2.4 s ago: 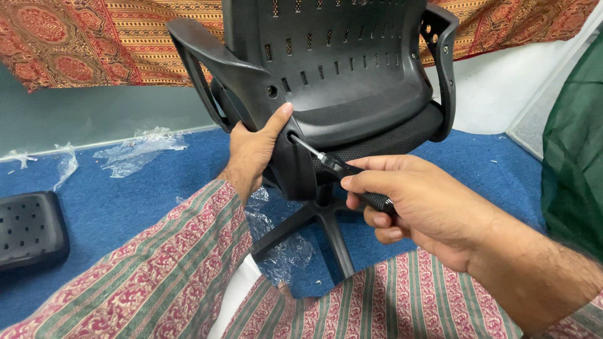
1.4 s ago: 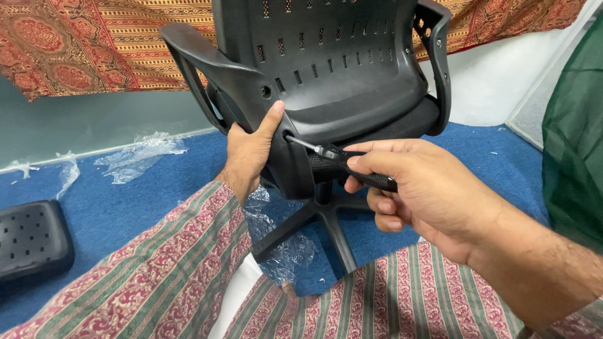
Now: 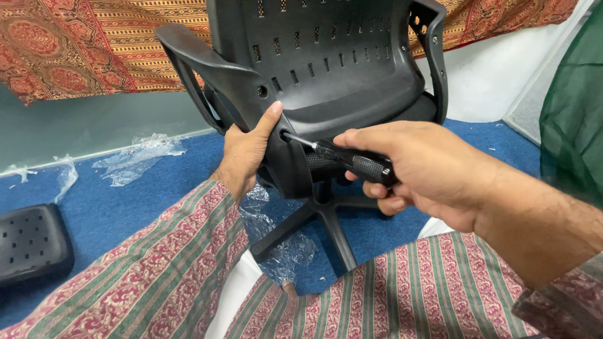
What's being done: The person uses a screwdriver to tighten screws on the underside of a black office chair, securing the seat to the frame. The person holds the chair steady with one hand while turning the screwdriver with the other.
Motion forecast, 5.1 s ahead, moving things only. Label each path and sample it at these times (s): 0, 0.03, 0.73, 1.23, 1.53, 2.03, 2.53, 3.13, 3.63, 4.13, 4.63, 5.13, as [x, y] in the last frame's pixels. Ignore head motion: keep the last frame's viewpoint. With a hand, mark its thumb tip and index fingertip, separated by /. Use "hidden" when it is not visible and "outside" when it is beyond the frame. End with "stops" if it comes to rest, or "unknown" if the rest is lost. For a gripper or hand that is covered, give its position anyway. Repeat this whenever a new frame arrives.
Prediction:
black-handled screwdriver: [343, 157] [345, 157] [344, 150] [324, 161] [336, 153] [350, 169] [350, 174] [343, 169] [343, 167] [337, 144] [332, 136] [332, 147]
left hand: [276, 106]/[270, 112] [277, 106]/[270, 113] [278, 102]/[275, 115] [283, 106]/[281, 118] [282, 107]/[279, 119] [278, 107]/[276, 120] [275, 104]/[276, 116] [274, 103]/[273, 118] [275, 104]/[275, 117] [282, 108]/[279, 117] stops
right hand: [348, 147]/[336, 147] [349, 137]/[336, 146] [351, 138]/[353, 148] [334, 192]/[348, 178] [321, 169]/[333, 137] [369, 155]/[348, 181] [367, 168]/[358, 190] [361, 160]/[354, 184] [359, 158]/[356, 183] [350, 139]/[349, 161] [337, 153]/[341, 135] [331, 166]/[347, 142]

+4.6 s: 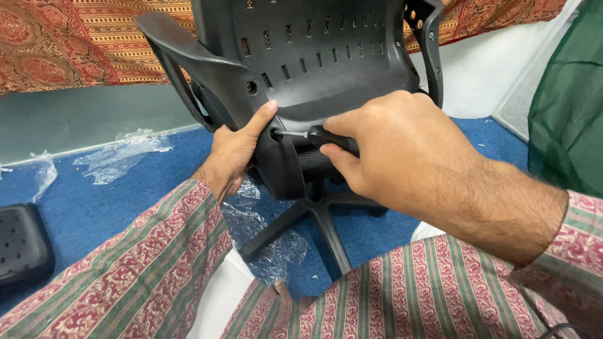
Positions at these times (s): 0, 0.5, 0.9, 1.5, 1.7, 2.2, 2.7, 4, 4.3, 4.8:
black-handled screwdriver: [321, 136] [322, 147] [331, 144] [329, 139] [325, 144] [320, 155] [333, 172] [330, 160] stops
right hand: [327, 154]/[332, 135] [321, 168]/[338, 142] [353, 146]/[338, 137] [341, 128]/[341, 154] [320, 158]/[324, 135] [326, 178]/[330, 163] [347, 177]/[362, 207] [339, 172]/[335, 160] [342, 171]/[340, 155] [336, 174]/[333, 159]

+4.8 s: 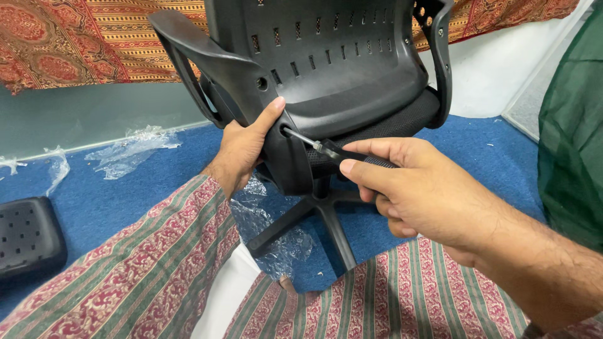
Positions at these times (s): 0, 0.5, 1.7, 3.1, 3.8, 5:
black-handled screwdriver: [338, 153] [339, 151] [334, 163] [338, 166] [342, 162] [342, 158]
right hand: [345, 167]/[341, 154] [354, 162]/[343, 151] [348, 167]/[333, 178] [354, 165]/[347, 186] [363, 129]/[342, 160] [355, 153]/[353, 178]

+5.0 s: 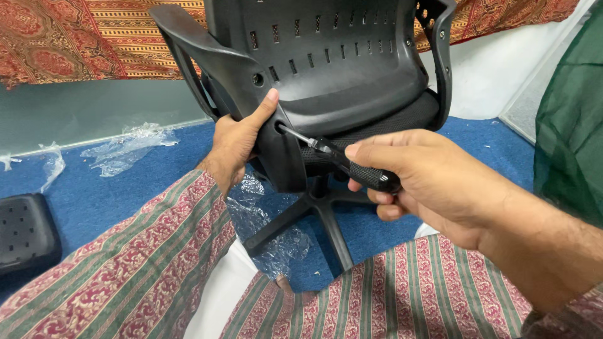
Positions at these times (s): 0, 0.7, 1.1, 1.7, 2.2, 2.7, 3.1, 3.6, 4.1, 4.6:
black-handled screwdriver: [341, 157] [332, 154] [312, 149] [330, 154] [342, 150] [321, 144] [320, 142] [343, 145] [343, 154] [324, 141]
left hand: [272, 95]/[269, 109] [267, 82]/[262, 93] [266, 84]/[263, 91] [265, 83]/[264, 95] [268, 86]/[264, 93] [272, 87]/[268, 99] stops
right hand: [354, 153]/[352, 178] [338, 138]/[342, 170] [318, 174]/[340, 170] [351, 142]/[333, 154] [345, 127]/[338, 157] [339, 178]/[350, 162] [333, 177]/[335, 137] [362, 134]/[337, 130] [351, 135]/[343, 165] [325, 149]/[333, 135]

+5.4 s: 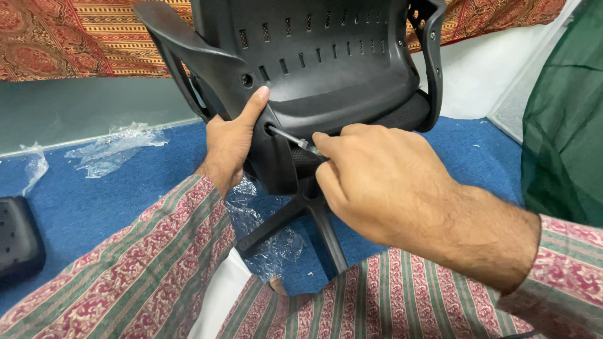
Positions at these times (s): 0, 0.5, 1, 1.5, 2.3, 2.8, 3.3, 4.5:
black-handled screwdriver: [309, 147] [334, 162] [328, 155] [320, 151] [303, 141] [309, 148] [335, 141] [300, 133]
right hand: [333, 167]/[341, 161] [341, 169]/[346, 182] [334, 169]/[328, 181] [322, 143]/[331, 170] [347, 173]/[329, 145] [335, 163]/[347, 172] [343, 125]/[350, 151] [316, 170]/[334, 148]

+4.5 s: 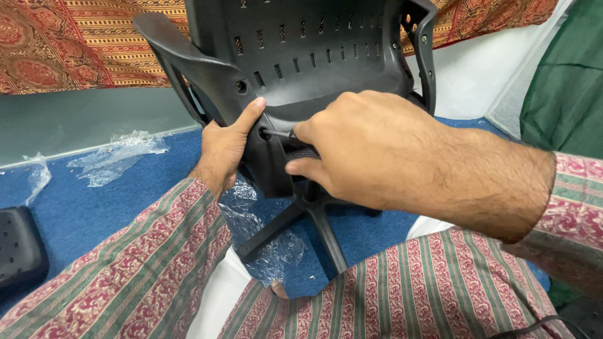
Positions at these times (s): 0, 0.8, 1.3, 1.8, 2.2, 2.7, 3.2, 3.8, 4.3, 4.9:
black-handled screwdriver: [293, 137] [323, 146] [284, 138] [291, 141] [322, 137] [280, 139] [292, 132] [312, 140] [311, 149] [307, 152]
right hand: [309, 173]/[326, 151] [327, 133]/[333, 145] [322, 169]/[312, 143] [311, 154]/[323, 161] [334, 118]/[332, 142] [317, 175]/[314, 157] [315, 167]/[308, 136] [327, 172]/[322, 134] [324, 178]/[319, 144] [319, 181]/[316, 147]

